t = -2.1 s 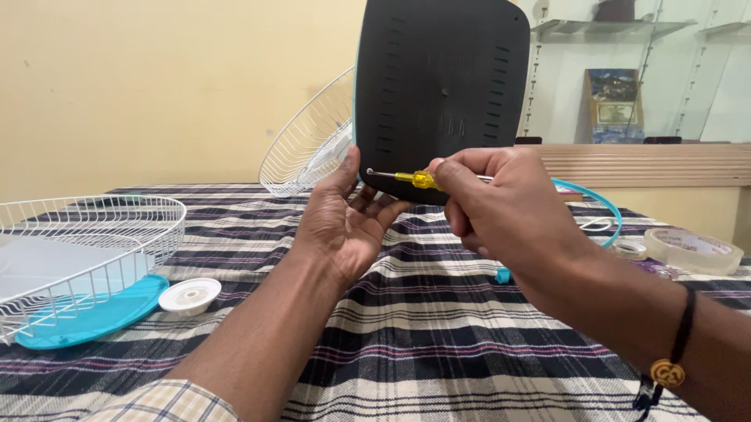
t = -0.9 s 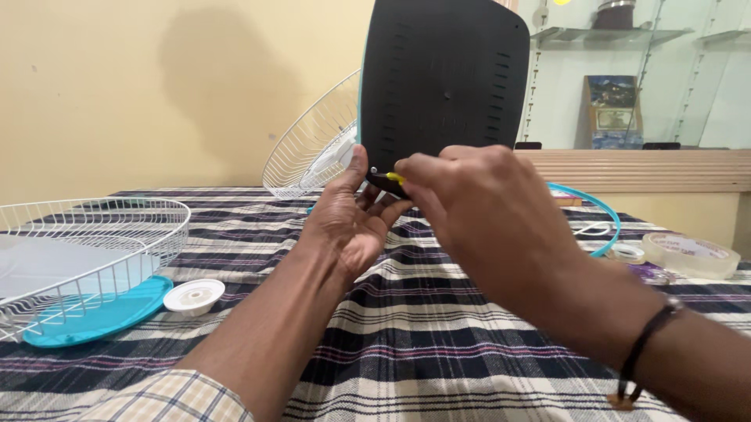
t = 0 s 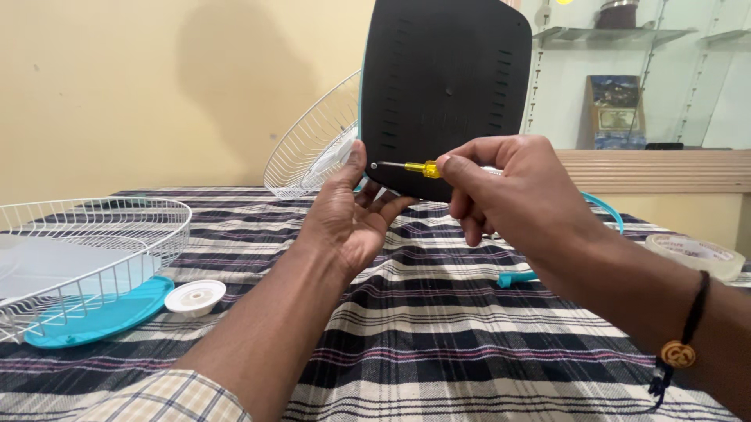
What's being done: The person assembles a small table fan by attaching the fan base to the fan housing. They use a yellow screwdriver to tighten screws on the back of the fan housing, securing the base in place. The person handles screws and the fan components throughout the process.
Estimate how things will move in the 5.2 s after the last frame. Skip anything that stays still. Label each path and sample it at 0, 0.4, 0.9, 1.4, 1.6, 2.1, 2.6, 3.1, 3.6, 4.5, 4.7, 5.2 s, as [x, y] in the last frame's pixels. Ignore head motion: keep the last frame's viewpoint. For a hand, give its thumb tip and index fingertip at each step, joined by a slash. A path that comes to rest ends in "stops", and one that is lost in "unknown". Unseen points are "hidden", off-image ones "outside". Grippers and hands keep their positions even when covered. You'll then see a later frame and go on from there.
yellow screwdriver: [431, 170] [428, 174] [425, 175] [431, 167] [429, 163] [412, 170] [434, 171] [438, 172] [444, 180] [441, 159] [451, 140] [452, 170]
left hand: [356, 142]/[374, 161] [357, 142]/[376, 159] [355, 146]/[379, 160] [360, 147]/[382, 164] [360, 147]/[382, 168] [359, 147]/[384, 172] [359, 147]/[380, 161] [361, 148]/[380, 168] [366, 146]/[387, 166] [368, 146]/[388, 168] [370, 148]/[386, 163] [371, 145]/[387, 162]
right hand: [443, 163]/[434, 182] [441, 166]/[430, 187] [431, 153]/[433, 203] [433, 156]/[436, 174] [429, 155]/[432, 158] [420, 179]/[423, 172] [443, 151]/[440, 188] [445, 143]/[451, 191] [473, 158]/[456, 194] [436, 168]/[429, 158] [473, 141]/[466, 148] [465, 158]/[475, 187]

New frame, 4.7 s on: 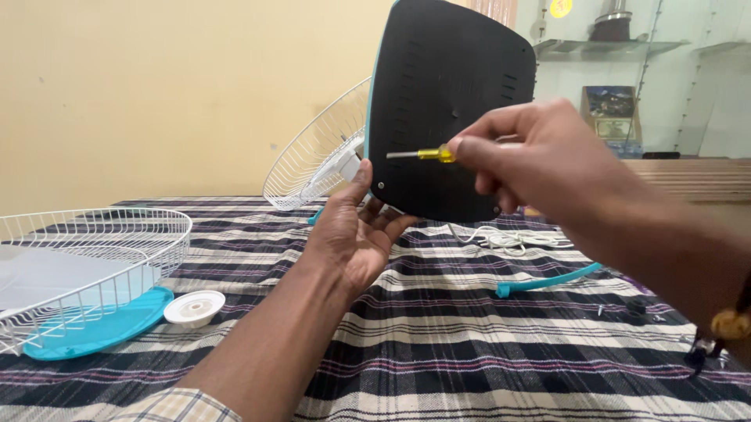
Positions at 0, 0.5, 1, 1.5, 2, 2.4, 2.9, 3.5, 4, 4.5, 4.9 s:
yellow screwdriver: [444, 154] [445, 183] [442, 184] [426, 180] [450, 170] [443, 182] [442, 186] [435, 185] [423, 183] [443, 180] [443, 185]
right hand: [465, 155]/[459, 161] [458, 171]/[468, 199] [456, 175]/[452, 202] [440, 192]/[427, 175] [460, 152]/[456, 186] [451, 159]/[458, 201] [448, 163]/[459, 203] [442, 175]/[432, 196] [433, 184]/[424, 176] [455, 160]/[455, 189] [456, 164]/[454, 194]

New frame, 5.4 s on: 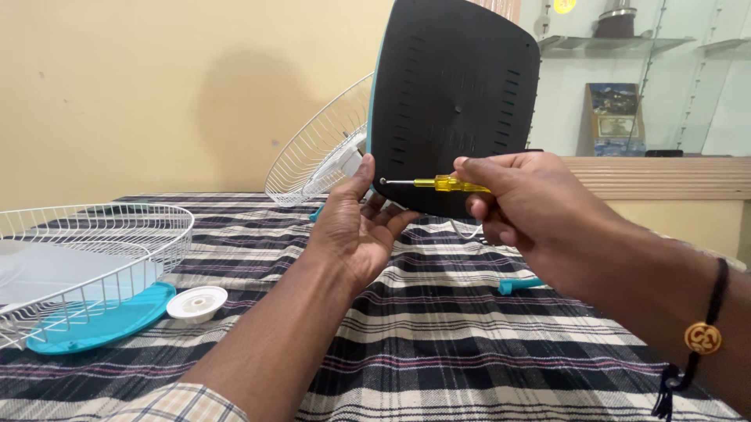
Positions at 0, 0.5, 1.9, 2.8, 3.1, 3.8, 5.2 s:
yellow screwdriver: [447, 183] [451, 188] [444, 172] [443, 173] [441, 172] [460, 169] [431, 172]
right hand: [463, 159]/[455, 190] [482, 168]/[473, 190] [450, 158]/[448, 177] [439, 170]/[441, 172] [438, 173]/[424, 164] [469, 150]/[465, 176] [431, 186]/[420, 167]

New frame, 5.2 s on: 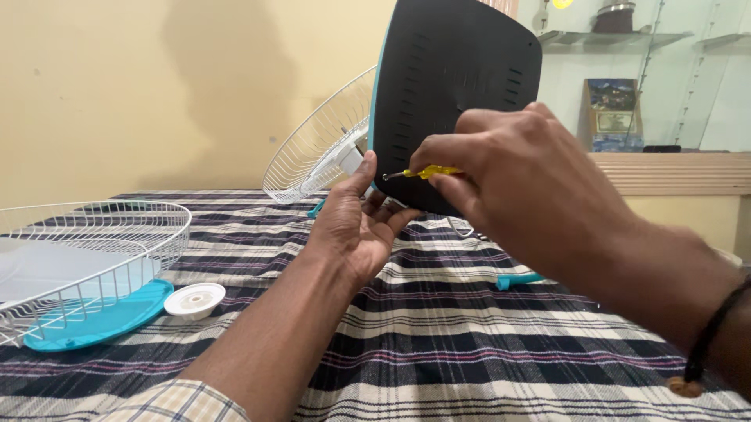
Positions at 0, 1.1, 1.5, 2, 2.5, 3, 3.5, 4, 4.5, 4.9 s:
table fan with black base: [453, 101] [456, 106] [456, 105] [454, 104] [453, 108] [455, 108] [455, 110] [451, 110] [452, 110] [454, 117]
yellow screwdriver: [431, 171] [451, 184] [439, 178] [447, 161] [456, 168] [453, 194] [446, 193] [436, 180] [444, 171] [480, 194]
right hand: [431, 185]/[420, 166] [464, 162]/[460, 190] [447, 171]/[448, 182] [439, 172]/[433, 163] [472, 165]/[466, 183] [455, 173]/[453, 219] [446, 173]/[449, 216] [431, 188]/[434, 170] [435, 188]/[442, 170] [495, 194]/[494, 212]

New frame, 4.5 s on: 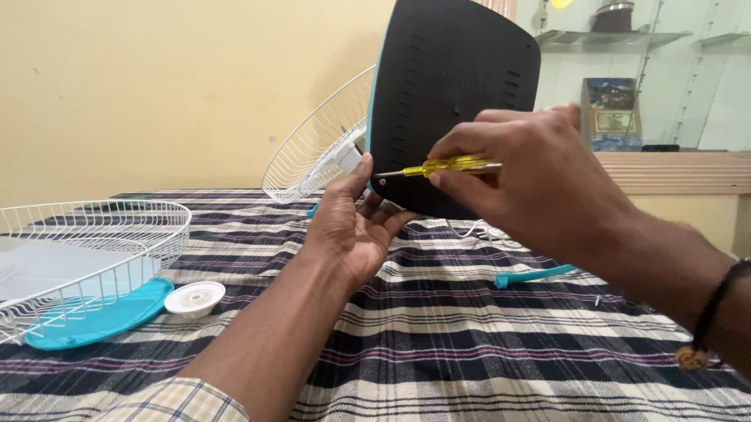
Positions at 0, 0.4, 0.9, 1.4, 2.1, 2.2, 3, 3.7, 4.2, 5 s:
table fan with black base: [451, 105] [452, 113] [451, 118] [448, 117] [450, 114] [452, 116] [453, 116] [452, 120] [458, 146] [440, 182]
yellow screwdriver: [441, 166] [477, 190] [527, 302] [554, 323] stops
small silver screw: [383, 182] [383, 182] [383, 182] [383, 182] [383, 187] [384, 190] [383, 191] [400, 199] [453, 211] [440, 246]
left hand: [367, 158]/[378, 181] [366, 158]/[384, 173] [362, 165]/[383, 180] [359, 164]/[379, 181] [358, 173]/[378, 185] [359, 173]/[377, 185] [361, 173]/[377, 186] [357, 172]/[377, 187] [365, 170]/[386, 194] [340, 180]/[366, 221]
right hand: [433, 184]/[440, 166] [494, 190]/[493, 209] [518, 304]/[533, 306] [471, 225]/[482, 234] [376, 206]/[401, 191] [380, 203]/[397, 197] [379, 202]/[389, 197] [400, 207]/[403, 204] [452, 218]/[458, 219] [438, 252]/[447, 257]

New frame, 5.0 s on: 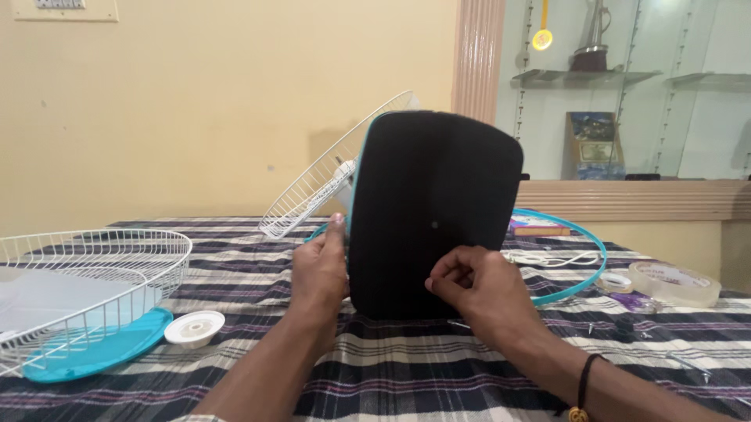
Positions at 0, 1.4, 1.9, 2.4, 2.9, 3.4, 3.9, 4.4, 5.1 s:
table fan with black base: [431, 216] [413, 215] stops
small silver screw: [428, 280] [553, 270] [553, 272] [568, 264] [580, 276] [588, 302] [586, 312] [584, 313] hidden
left hand: [335, 213]/[360, 251] [549, 274]/[538, 255] [555, 275]/[548, 276] [563, 275]/[558, 275] [559, 286]/[553, 275] [532, 272]/[528, 255] [511, 280]/[514, 266] [508, 260]/[504, 246] [366, 97]/[332, 61]
right hand: [429, 282]/[438, 287] [564, 273]/[552, 274] [563, 270]/[552, 271] [589, 271]/[581, 266] [589, 278]/[589, 287] [589, 307]/[595, 306] [586, 314]/[594, 310] [610, 262]/[603, 268] [510, 334]/[519, 335]

